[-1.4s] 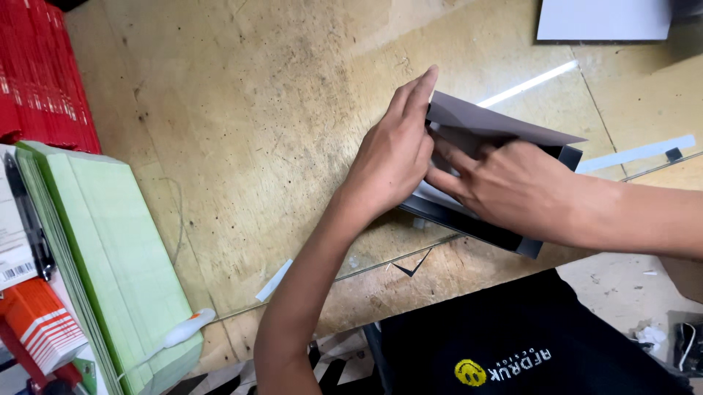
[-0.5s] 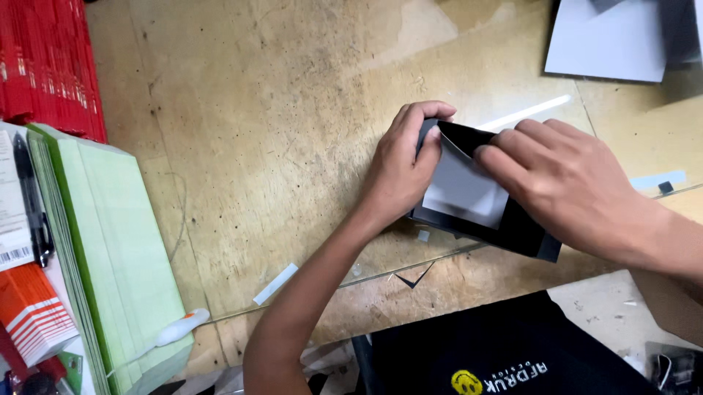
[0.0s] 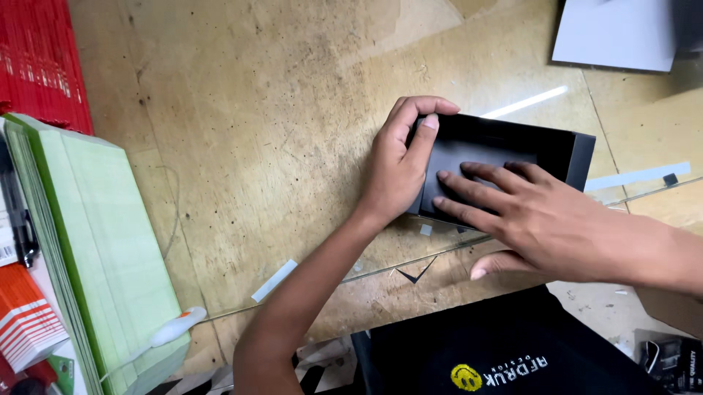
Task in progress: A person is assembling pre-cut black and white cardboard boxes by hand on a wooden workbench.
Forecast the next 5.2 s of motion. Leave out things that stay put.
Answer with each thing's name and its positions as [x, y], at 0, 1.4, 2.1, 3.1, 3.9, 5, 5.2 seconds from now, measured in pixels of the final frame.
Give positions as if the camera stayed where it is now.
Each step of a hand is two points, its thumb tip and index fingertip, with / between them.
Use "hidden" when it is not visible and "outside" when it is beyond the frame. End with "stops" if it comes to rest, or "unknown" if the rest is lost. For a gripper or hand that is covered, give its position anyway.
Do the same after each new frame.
assembled black cardboard box: [497, 178] [449, 190] [439, 184] [442, 188] [442, 196] [442, 187] [439, 185]
left hand: [433, 115]/[453, 111] [403, 137]/[416, 137] [441, 245]/[435, 239] [462, 250]/[449, 217] [415, 130]/[469, 92] [407, 134]/[458, 84] [429, 132]/[433, 102]
right hand: [474, 276]/[439, 195] [476, 169]/[466, 153] [456, 162]/[444, 169] [510, 231]/[481, 200] [508, 201]/[474, 210] [512, 194]/[478, 201] [513, 194]/[478, 199]

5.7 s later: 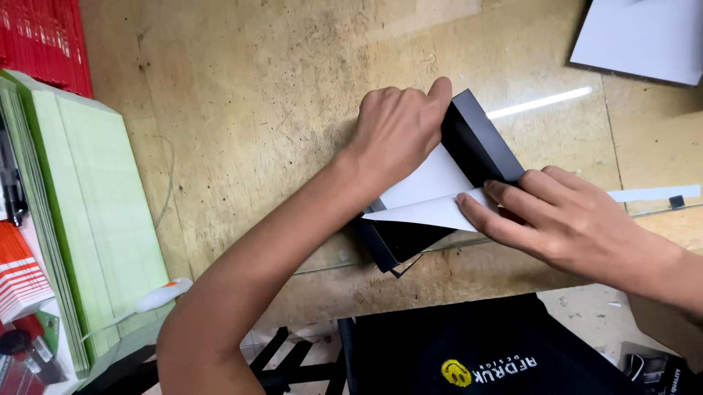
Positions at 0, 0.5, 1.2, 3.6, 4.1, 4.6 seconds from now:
assembled black cardboard box: [435, 182] [436, 189] [450, 173] hidden hidden hidden
left hand: [416, 114]/[427, 105] [460, 136]/[435, 108] [400, 154]/[422, 109] [380, 173]/[375, 131] [382, 172]/[375, 131] [410, 164]/[415, 114]
right hand: [500, 201]/[469, 199] [486, 194]/[484, 168] [407, 242]/[385, 188] unknown

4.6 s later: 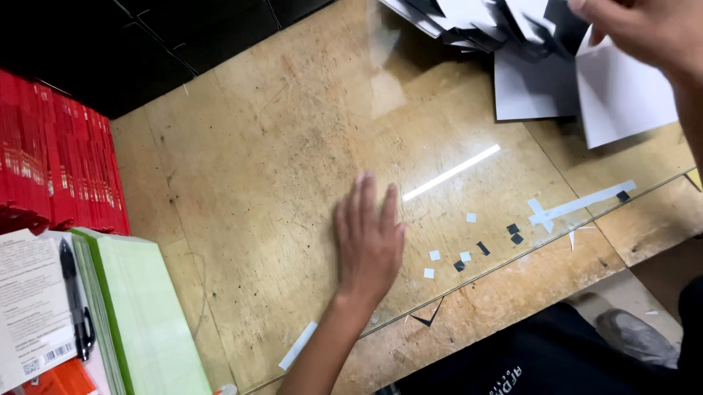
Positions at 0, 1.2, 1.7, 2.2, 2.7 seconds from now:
black and white die-cut box blank: hidden [569, 57] [381, 179] [419, 244] [422, 246]
left hand: [406, 222]/[398, 182] [531, 126]/[517, 97] [410, 160]/[398, 133] [257, 316]/[256, 287] [343, 292]/[310, 273]

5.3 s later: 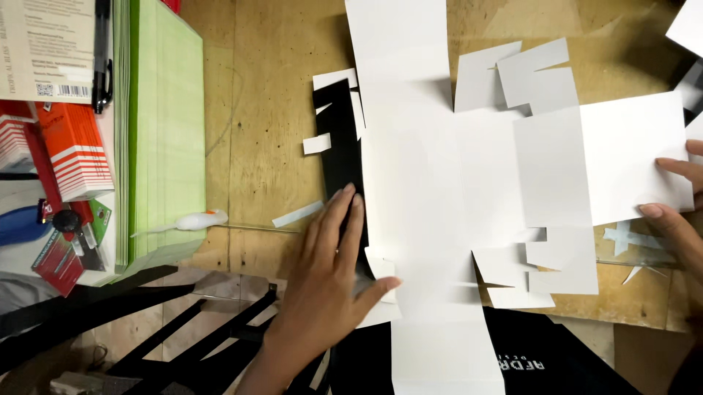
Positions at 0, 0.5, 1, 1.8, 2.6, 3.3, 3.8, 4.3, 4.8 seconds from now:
black and white die-cut box blank: [423, 181] [426, 175] [446, 147] [472, 137] [460, 135] [467, 145] [476, 136] stops
left hand: [400, 275]/[361, 200] [339, 263]/[351, 195] [397, 210]/[407, 154] [423, 117]/[479, 86] [494, 33]/outside [519, 106]/[552, 79] [537, 121]/[534, 40] [526, 142]/[522, 17] [523, 149]/[520, 8]

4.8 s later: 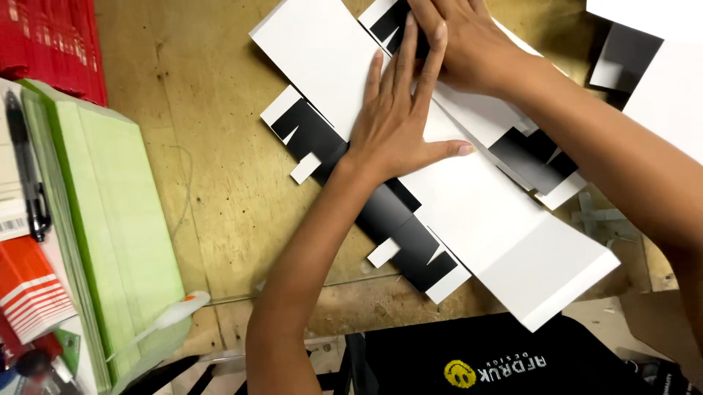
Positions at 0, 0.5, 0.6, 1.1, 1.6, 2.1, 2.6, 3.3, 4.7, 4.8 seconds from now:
black and white die-cut box blank: [428, 154] [426, 168] [418, 173] [399, 184] [389, 196] [381, 158] [368, 148] [367, 162] [371, 173] [370, 174]
left hand: [479, 155]/[437, 37] [391, 141]/[395, 114] [369, 198]/[343, 168] [364, 236]/[289, 204] [320, 212]/[225, 176] [323, 135]/[311, 73] [309, 110]/[284, 46] [310, 113]/[287, 55] [313, 110]/[328, 89] [317, 111]/[327, 89]
right hand: [418, 62]/outside [463, 113]/outside [464, 106]/outside [458, 99]/[456, 47] [419, 120]/[405, 26] [410, 100]/outside [418, 86]/[439, 11] [394, 41]/[395, 28] [382, 76]/[329, 62] [392, 71]/[327, 58]

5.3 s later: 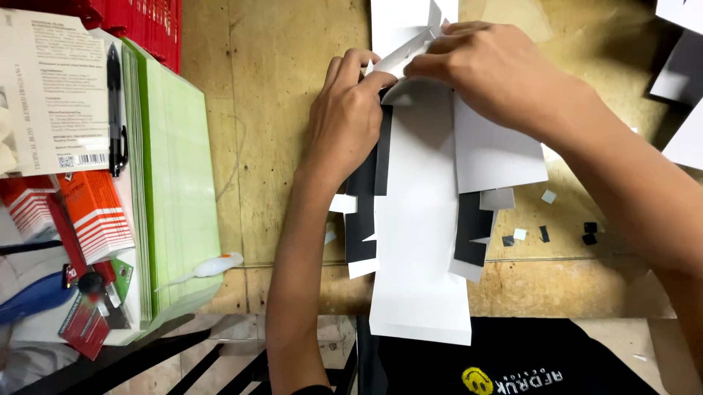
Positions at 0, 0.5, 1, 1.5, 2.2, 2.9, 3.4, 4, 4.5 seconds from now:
black and white die-cut box blank: [421, 162] [452, 185] [455, 193] [455, 200] [473, 198] [478, 198] [482, 201] [493, 212] [502, 223]
left hand: [367, 95]/[389, 81] [423, 93]/[424, 57] [388, 101]/[384, 99] [395, 98]/[395, 104] [415, 98]/[415, 101] [413, 96]/[415, 95] [432, 95]/[436, 102] [457, 107]/[451, 118] [464, 119]/[460, 132]
right hand: [438, 79]/[408, 71] [450, 89]/[438, 93] [444, 97]/[431, 89] [453, 92]/[442, 85] [461, 99]/[444, 97] [464, 98]/[452, 53] [466, 105]/[443, 61] [487, 103]/[483, 108] [497, 122]/[503, 132]

